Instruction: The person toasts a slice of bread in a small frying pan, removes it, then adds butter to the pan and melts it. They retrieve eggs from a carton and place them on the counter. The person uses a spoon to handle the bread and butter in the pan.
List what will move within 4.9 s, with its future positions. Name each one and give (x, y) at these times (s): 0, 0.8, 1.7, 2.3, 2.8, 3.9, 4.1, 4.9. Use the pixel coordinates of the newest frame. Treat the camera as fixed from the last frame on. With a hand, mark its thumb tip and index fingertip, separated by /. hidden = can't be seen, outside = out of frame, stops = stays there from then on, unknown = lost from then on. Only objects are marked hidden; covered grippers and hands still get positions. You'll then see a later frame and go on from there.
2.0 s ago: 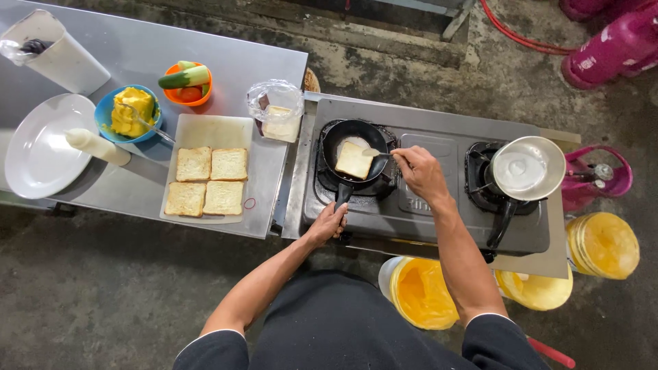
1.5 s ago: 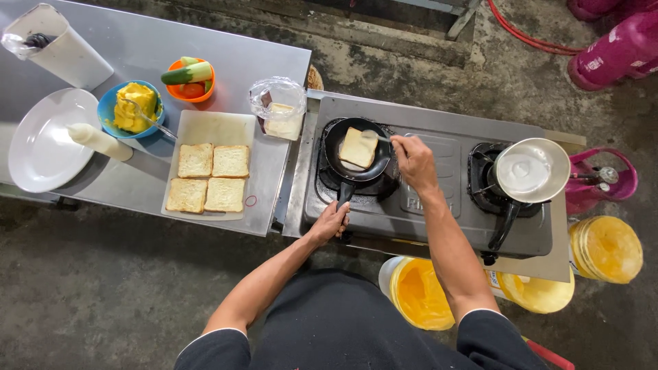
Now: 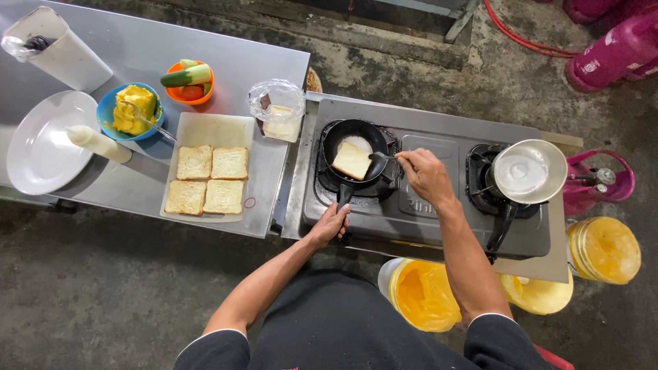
metal spoon: (389, 157) (393, 142) (384, 166) (388, 155) (376, 167) (397, 153) (395, 152) (380, 152)
left hand: (348, 205)/(348, 213) (348, 206)/(348, 213) (350, 208)/(346, 211) (350, 207)/(345, 211) (350, 206)/(346, 212) (349, 208)/(340, 203) (348, 208)/(337, 198) (344, 203)/(335, 193)
right hand: (400, 160)/(400, 156) (402, 140)/(402, 138) (401, 169)/(394, 166) (404, 171)/(401, 163) (394, 172)/(390, 167) (406, 152)/(405, 149) (400, 148)/(401, 145) (393, 151)/(393, 147)

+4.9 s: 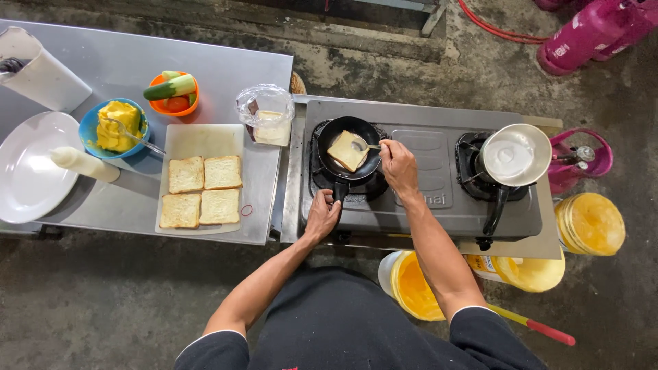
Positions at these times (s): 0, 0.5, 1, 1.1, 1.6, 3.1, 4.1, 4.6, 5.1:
metal spoon: (371, 147) (358, 145) (378, 157) (379, 147) (358, 152) (389, 143) (378, 156) (384, 160) (342, 159)
slice of white bread: (349, 150) (344, 156) (342, 144) (342, 144) (347, 160) (351, 148) (347, 152) (354, 150) (300, 155)
left hand: (339, 201)/(329, 192) (340, 205)/(330, 195) (338, 209)/(331, 202) (338, 209)/(331, 204) (339, 211)/(334, 208) (341, 206)/(336, 205) (345, 184)/(338, 170) (353, 174)/(357, 156) (306, 180)/(304, 162)
right hand: (383, 145)/(384, 141) (366, 151)/(365, 146) (388, 159)/(387, 158) (391, 148)/(391, 145) (364, 154)/(362, 148) (399, 140)/(399, 139) (394, 153)/(388, 153) (407, 159)/(399, 159) (366, 156)/(356, 157)

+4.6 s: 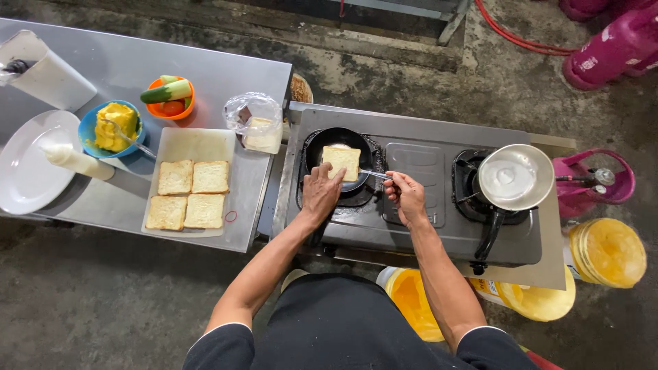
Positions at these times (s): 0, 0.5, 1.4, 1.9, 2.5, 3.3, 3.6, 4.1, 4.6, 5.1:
metal spoon: (373, 174) (326, 172) (199, 148) (196, 143) (198, 147) (229, 115) (233, 117) (225, 115) (234, 138) (242, 168)
slice of white bread: (341, 162) (285, 165) (168, 143) stops
slice of white bread: (262, 135) (262, 135) (262, 135) (262, 135) (262, 135) hidden hidden (271, 169) (299, 142) (343, 164)
clear plastic bread bag: (254, 119) (254, 119) (254, 119) (254, 119) (254, 119) (284, 138) (280, 141) (259, 148) (275, 162) (284, 196)
left hand: (339, 186)/(344, 169) (288, 191)/(286, 173) (166, 156)/(169, 154) (167, 155)/(172, 155) (220, 158)/(231, 168) (236, 133)/(234, 142) (243, 138)/(240, 142) (241, 136)/(232, 137) (255, 158)/(248, 160) (264, 190)/(251, 193)
right hand: (396, 175)/(388, 174) (350, 170)/(341, 170) (211, 145)/(209, 145) (210, 144)/(212, 142) (211, 158)/(212, 158) (291, 140)/(294, 140) (289, 146)/(290, 147) (266, 151)/(264, 148) (302, 133)/(304, 125) (350, 190)/(355, 175)

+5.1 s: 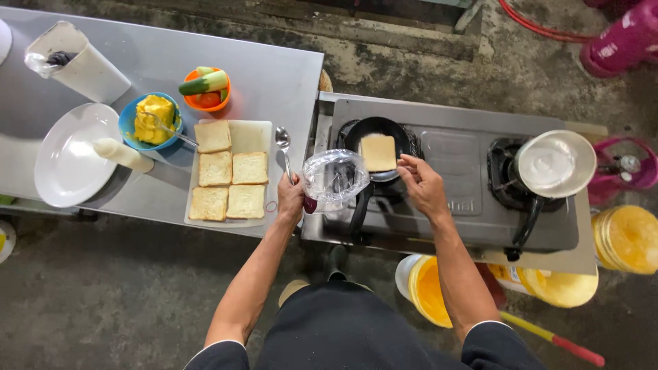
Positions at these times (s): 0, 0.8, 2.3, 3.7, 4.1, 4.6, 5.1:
metal spoon: (286, 155) (429, 239) (596, 275) (441, 254) (427, 183) (422, 143) (407, 134)
clear plastic bread bag: (333, 180) (454, 293) (628, 278) (608, 294) (608, 294) hidden hidden
left hand: (308, 176)/(296, 180) (427, 266)/(417, 265) (587, 287)/(576, 292) (445, 290)/(443, 293) (378, 239)/(368, 235) (366, 216)/(348, 211) (359, 209)/(349, 208)
right hand: (399, 170)/(403, 155) (474, 327)/(501, 304) (625, 296)/outside (451, 275)/(445, 275) (444, 197)/(438, 193) (431, 147)/(429, 147) (417, 135)/(416, 132)

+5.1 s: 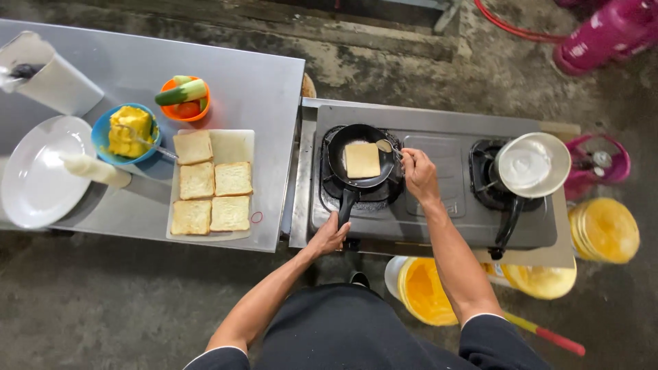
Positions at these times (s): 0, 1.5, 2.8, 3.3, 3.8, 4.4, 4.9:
metal spoon: (396, 151) (405, 165) (406, 159) (393, 168) (375, 159) (398, 168) (389, 158)
slice of white bread: (362, 160) (368, 160) (386, 140) (366, 162) (362, 167) stops
right hand: (405, 152)/(404, 149) (421, 172)/(414, 168) (419, 167)/(413, 161) (402, 181)/(400, 172) (378, 171)/(375, 163) (407, 176)/(406, 170) (396, 164)/(396, 158)

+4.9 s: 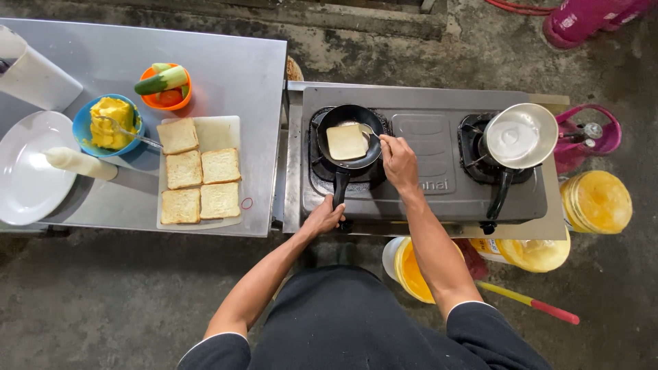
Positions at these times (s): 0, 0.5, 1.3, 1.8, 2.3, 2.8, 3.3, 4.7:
metal spoon: (375, 135) (387, 138) (387, 146) (373, 130) (361, 151) (387, 128) (371, 149) (379, 146)
right hand: (382, 140)/(382, 135) (399, 139)/(397, 135) (404, 143)/(398, 142) (385, 129)/(383, 125) (372, 149)/(369, 146) (394, 128)/(393, 125) (385, 145)/(378, 145) (391, 150)/(388, 146)

